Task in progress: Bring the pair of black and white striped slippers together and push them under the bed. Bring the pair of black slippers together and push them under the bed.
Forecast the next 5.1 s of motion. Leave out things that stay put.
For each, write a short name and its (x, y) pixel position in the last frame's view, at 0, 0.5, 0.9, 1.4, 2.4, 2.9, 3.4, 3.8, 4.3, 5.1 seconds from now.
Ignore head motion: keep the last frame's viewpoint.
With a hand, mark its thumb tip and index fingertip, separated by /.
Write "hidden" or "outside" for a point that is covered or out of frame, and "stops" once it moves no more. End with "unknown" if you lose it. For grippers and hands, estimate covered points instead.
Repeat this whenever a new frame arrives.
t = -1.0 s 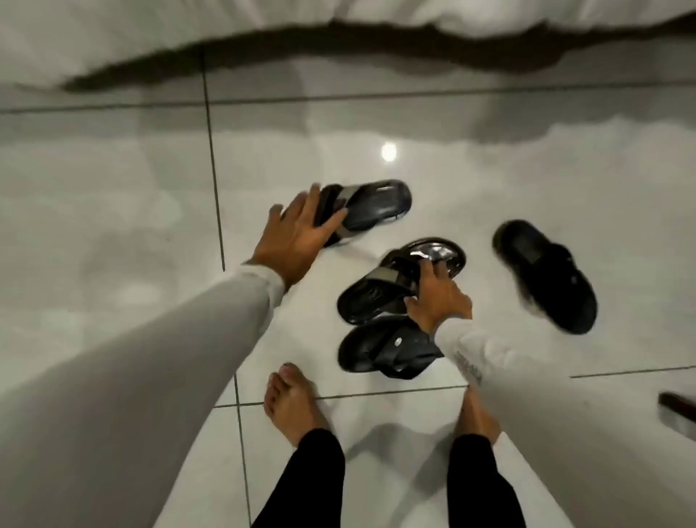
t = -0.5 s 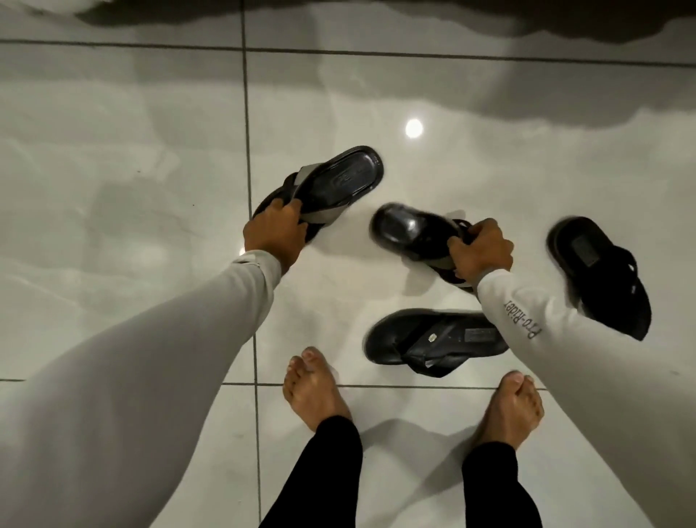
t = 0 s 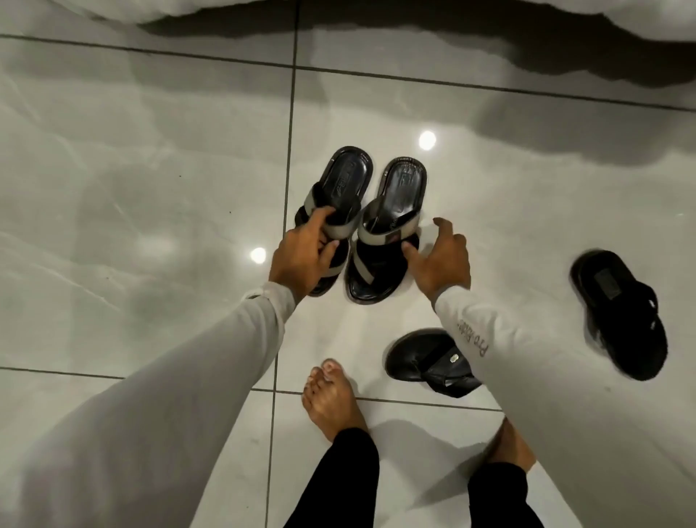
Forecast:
black and white striped slipper: (335, 218) (330, 200) (326, 180) (327, 186) stops
black and white striped slipper: (387, 230) (378, 197) (378, 173) stops
black flip-flop slipper: (444, 360) (444, 360) (444, 360) (450, 353) (542, 296) (550, 302) (552, 302) (552, 296) (652, 238) (673, 234)
black flip-flop slipper: (621, 315) (621, 315) (621, 315) (624, 308) (617, 308) (615, 305) (620, 306) (602, 294) outside outside
left hand: (336, 245)/(331, 214) (324, 226)/(300, 172) (317, 218)/(297, 161) (468, 379)/(457, 339) (565, 324)/(536, 305) (571, 347)/(537, 301) (555, 350)/(534, 293) (589, 320)/(563, 272) (691, 259)/(667, 207) (665, 304)/(632, 245)
right hand: (403, 243)/(435, 223) (389, 243)/(400, 190) (418, 247)/(422, 192) (640, 364)/(633, 324) (651, 342)/(671, 302) (637, 375)/(642, 324) (667, 373)/(670, 312) (626, 347)/(644, 294) outside outside

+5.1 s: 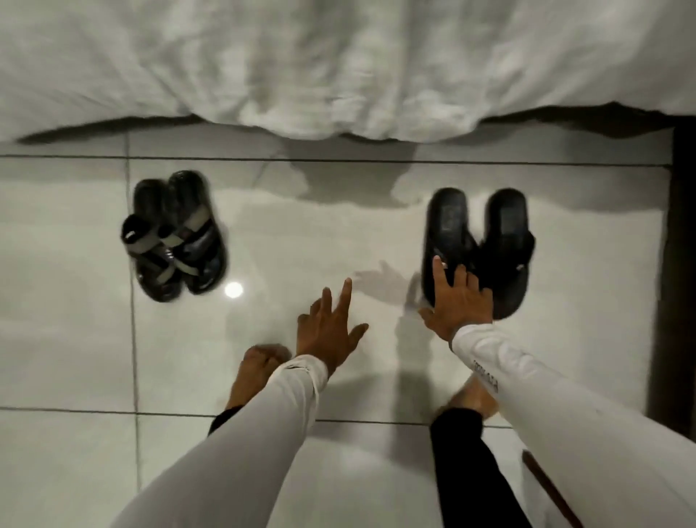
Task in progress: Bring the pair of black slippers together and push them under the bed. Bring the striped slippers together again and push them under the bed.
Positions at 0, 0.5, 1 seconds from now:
left hand: (365, 322)/(347, 276) (127, 285)/(106, 249) (141, 247)/(125, 211)
right hand: (420, 308)/(442, 256) (193, 281)/(203, 230) (194, 255)/(193, 214)

